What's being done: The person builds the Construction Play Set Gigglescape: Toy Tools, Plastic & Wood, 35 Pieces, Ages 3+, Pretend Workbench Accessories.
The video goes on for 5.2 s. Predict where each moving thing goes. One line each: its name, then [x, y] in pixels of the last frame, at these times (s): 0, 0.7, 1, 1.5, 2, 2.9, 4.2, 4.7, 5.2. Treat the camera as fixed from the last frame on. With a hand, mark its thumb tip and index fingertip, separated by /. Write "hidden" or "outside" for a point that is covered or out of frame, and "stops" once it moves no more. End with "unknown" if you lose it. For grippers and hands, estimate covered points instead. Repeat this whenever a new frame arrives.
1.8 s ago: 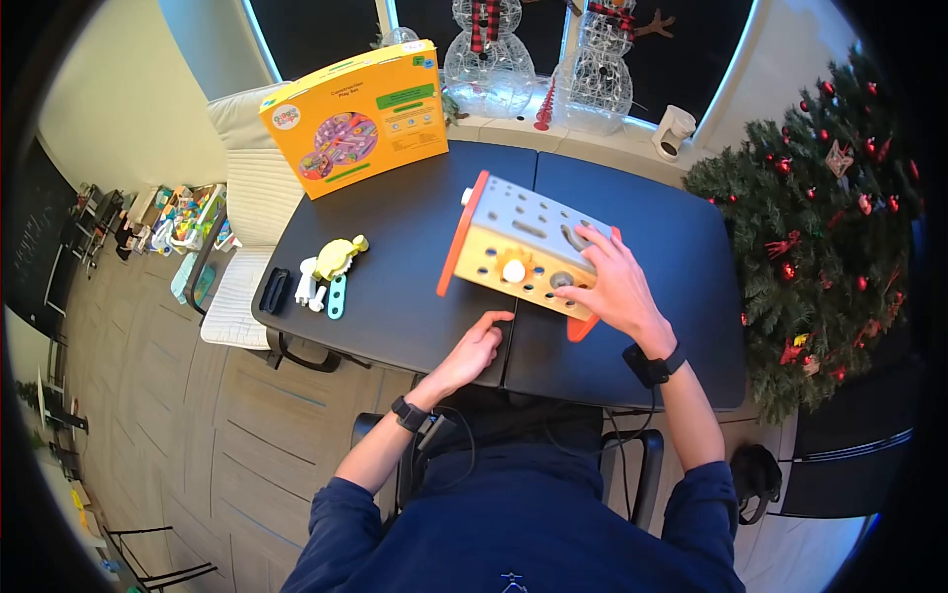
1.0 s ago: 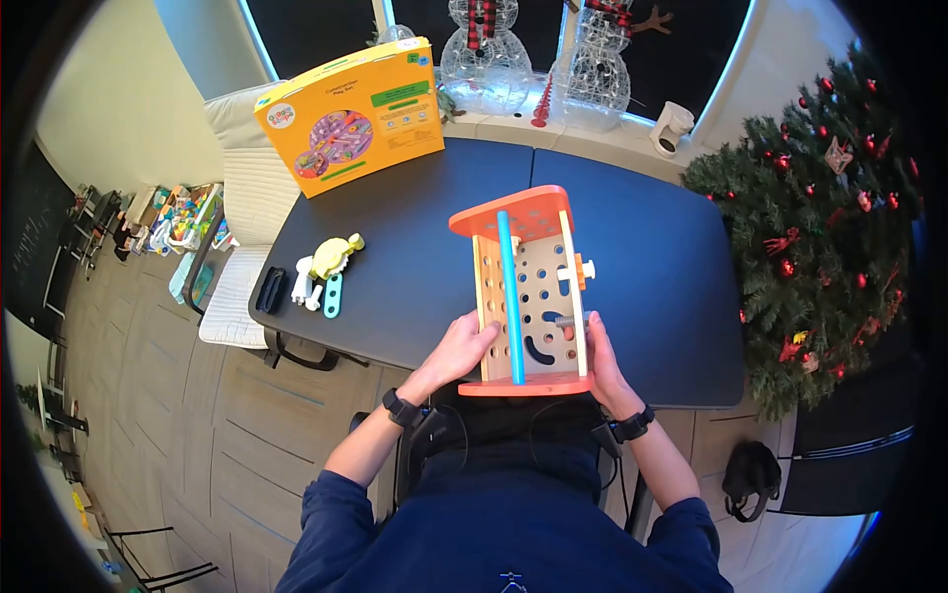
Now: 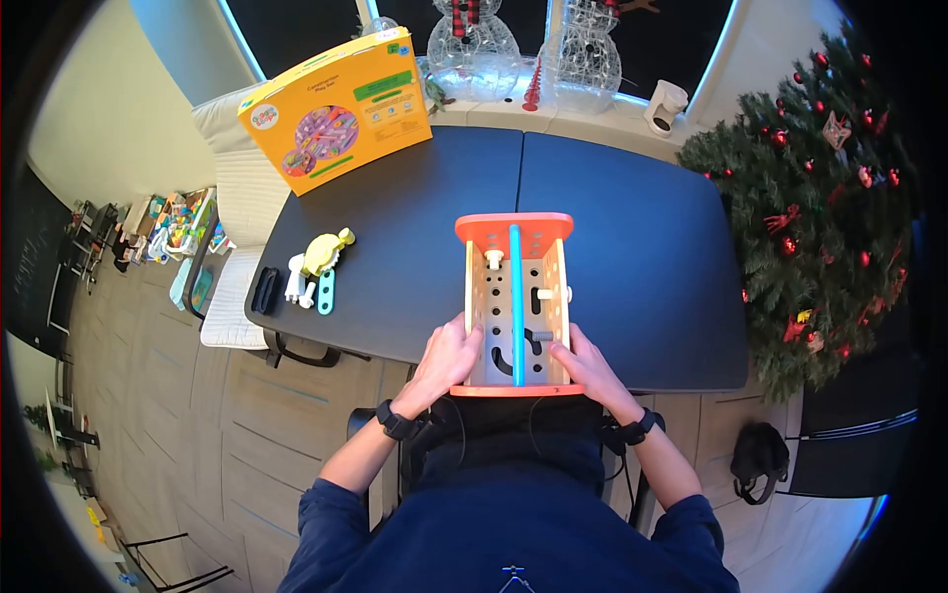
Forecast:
left hand: [477, 324]/[473, 326] [498, 326]/[492, 302] [514, 342]/[508, 321] [531, 352]/[524, 328] [537, 352]/[540, 325] [532, 352]/[516, 337] [527, 345]/[516, 337] [529, 344]/[520, 337] [532, 339]/[520, 336]
right hand: [551, 342]/[555, 332] [556, 342]/[551, 332] [555, 341]/[550, 329] [575, 332]/[552, 325] [568, 334]/[548, 326] [564, 337]/[551, 329] [554, 348]/[556, 339] stops

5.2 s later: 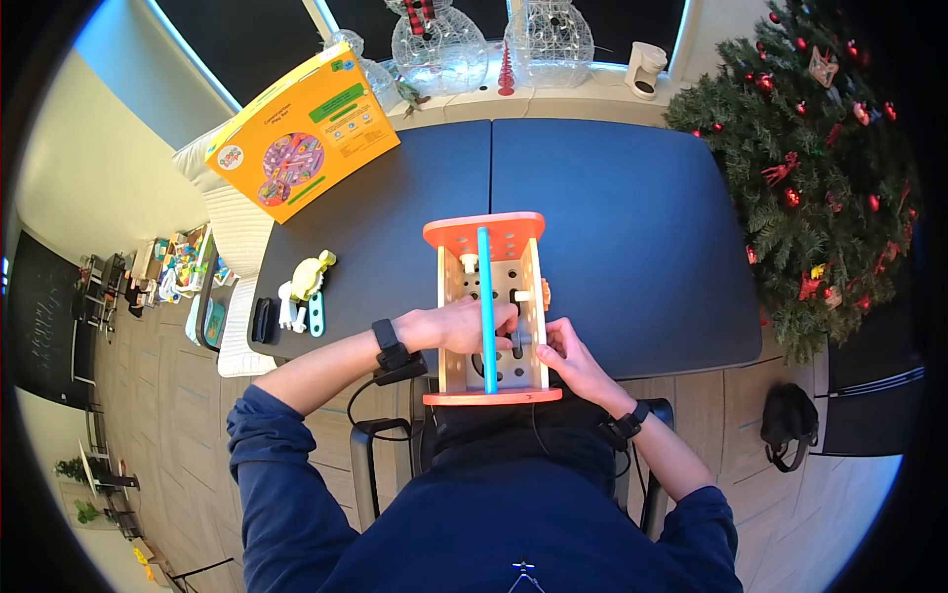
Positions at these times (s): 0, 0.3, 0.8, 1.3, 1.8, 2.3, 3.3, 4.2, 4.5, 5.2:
left hand: [513, 339]/[503, 336] [511, 342]/[502, 335] [515, 341]/[503, 333] [517, 340]/[505, 336] [521, 337]/[508, 336] [522, 339]/[508, 334] [527, 342]/[515, 337] stops

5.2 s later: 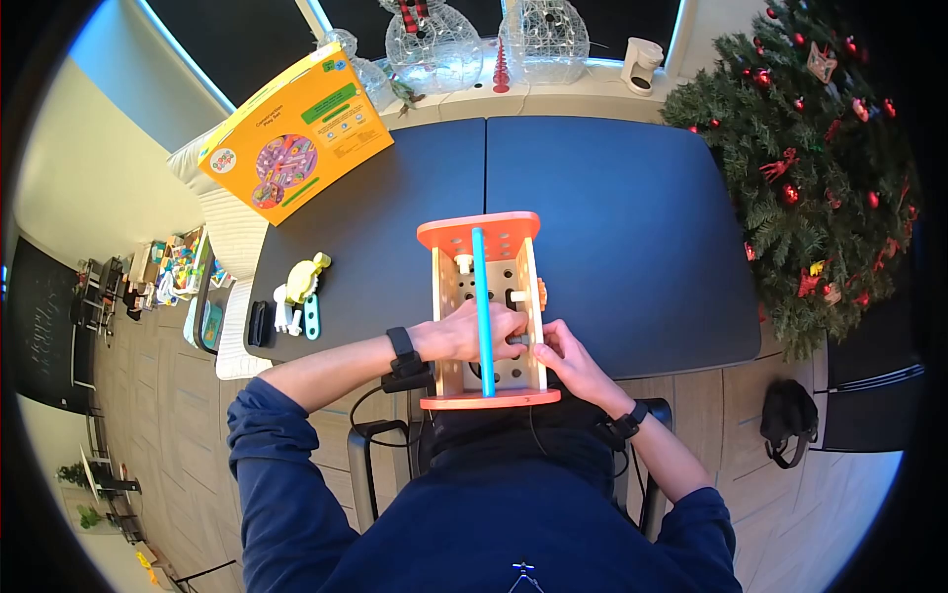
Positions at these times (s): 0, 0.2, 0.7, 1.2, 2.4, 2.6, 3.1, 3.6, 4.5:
wooden toy toolbox with orange ends: [486, 308] [485, 308] [487, 309] [486, 307] [470, 252] [468, 264] stops
gray toy bolt: [518, 339] [517, 340] [514, 338] [516, 335] hidden hidden [510, 299] stops
white toy bolt: [295, 323] [295, 323] [295, 323] [295, 323] [295, 323] [295, 323] [295, 323] [306, 322] [544, 260]
left hand: [521, 350]/[504, 335] [519, 349]/[504, 334] [465, 299]/[465, 291] [500, 323]/[503, 299] [453, 342]/[469, 339] [382, 329]/[392, 328] [306, 338]/[286, 328] [311, 323]/[299, 322] [554, 242]/[542, 261]
right hand: [535, 346]/[535, 338] [536, 345]/[535, 338] [534, 345]/[534, 333] [534, 340]/[533, 318] [529, 293]/[482, 277] [533, 297]/[486, 288] [520, 319]/[487, 290] [522, 321]/[495, 288] [561, 260]/[548, 239]

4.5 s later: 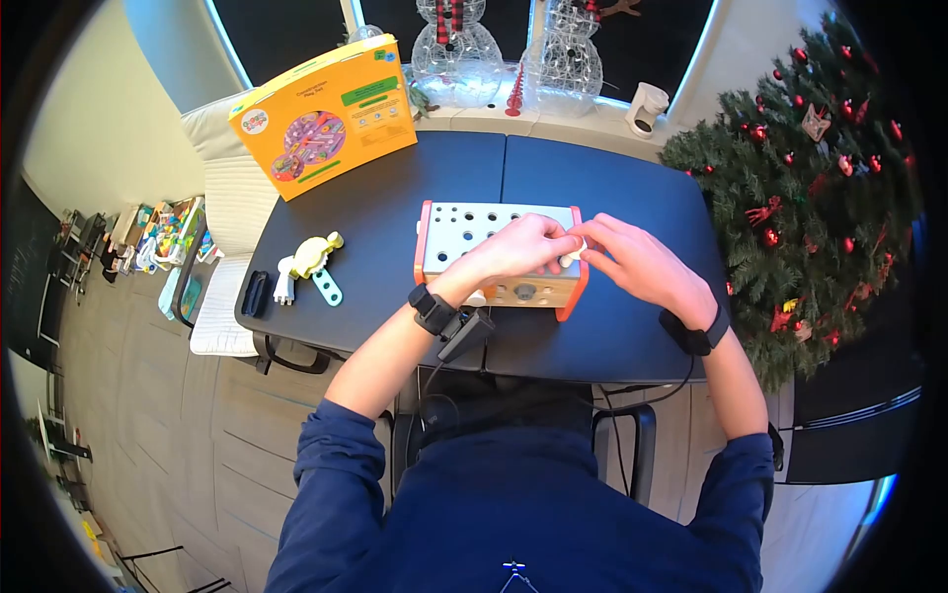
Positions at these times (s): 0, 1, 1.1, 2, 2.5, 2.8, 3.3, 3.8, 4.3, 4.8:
left hand: [580, 241]/[563, 259] [570, 263]/[570, 199] [570, 263]/[573, 198] [565, 267]/[565, 202] [566, 267]/[561, 204] [568, 272]/[565, 202] [563, 267]/[563, 198] [556, 266]/[562, 198] [561, 271]/[559, 197] [558, 267]/[555, 194]
right hand: [588, 254]/[578, 236] [573, 250]/[579, 234] [576, 254]/[572, 236] [573, 254]/[569, 233] [566, 245]/[569, 236] [566, 246]/[568, 235] [567, 252]/[568, 242] [566, 250]/[553, 235] [564, 257]/[557, 237] [564, 258]/[562, 241]

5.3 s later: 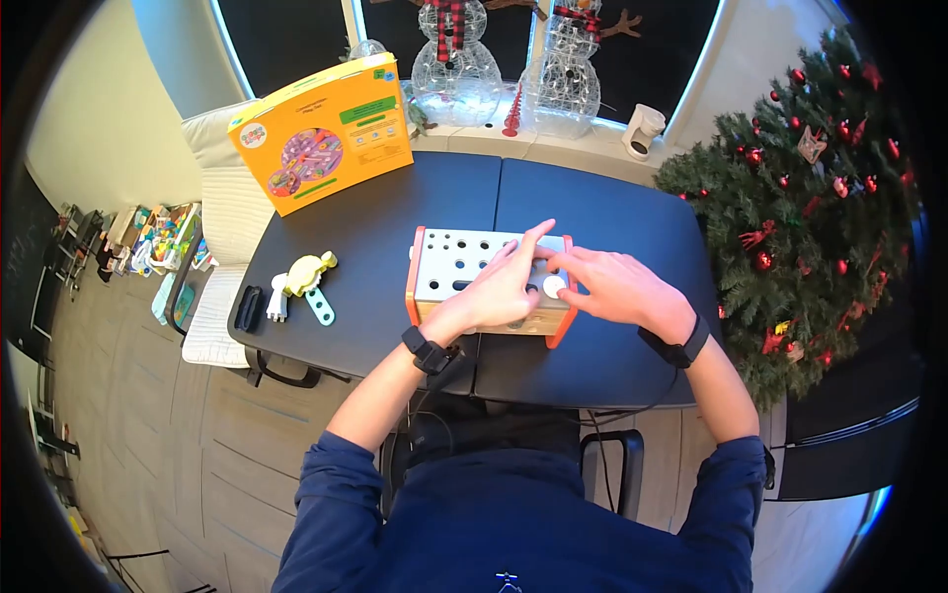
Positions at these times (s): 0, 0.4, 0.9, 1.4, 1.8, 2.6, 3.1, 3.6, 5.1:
teal three-hole strip: [320, 305] [320, 305] [320, 305] [320, 305] [320, 305] [320, 305] [320, 305] [349, 321] [427, 283]
left hand: [552, 298]/[551, 224] [542, 298]/[554, 225] [536, 298]/[551, 223] [535, 294]/[549, 222] [538, 296]/[552, 224] [534, 282]/[543, 219] [360, 251]/[367, 229] [343, 341]/[346, 315] [297, 295]/[276, 263]
right hand: [562, 287]/[560, 272] [564, 289]/[565, 274] [553, 290]/[566, 278] [547, 283]/[563, 280] [555, 284]/[574, 279] [554, 285]/[568, 285] [575, 277]/[589, 288] [539, 317]/[554, 321] [459, 307]/[466, 281]

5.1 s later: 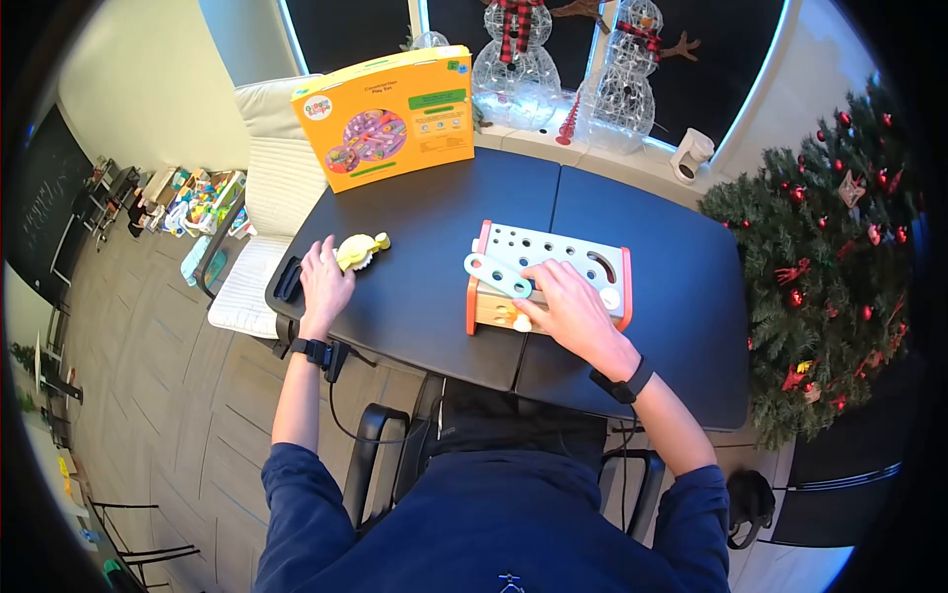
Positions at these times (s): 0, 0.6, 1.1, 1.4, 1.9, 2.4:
yellow toy assembly with white bolts: [357, 251] [379, 229] [493, 194] [506, 211] [504, 220] [500, 235]
left hand: [346, 272]/[329, 237] [365, 251]/[360, 241] [495, 215]/[507, 172] [502, 226]/[518, 181] [503, 231]/[516, 184] [508, 244]/[510, 187]
right hand: [519, 303]/[529, 278] [551, 277]/[561, 251] [561, 221]/[549, 189] [551, 224]/[519, 176] [554, 234]/[508, 195] [550, 245]/[508, 212]

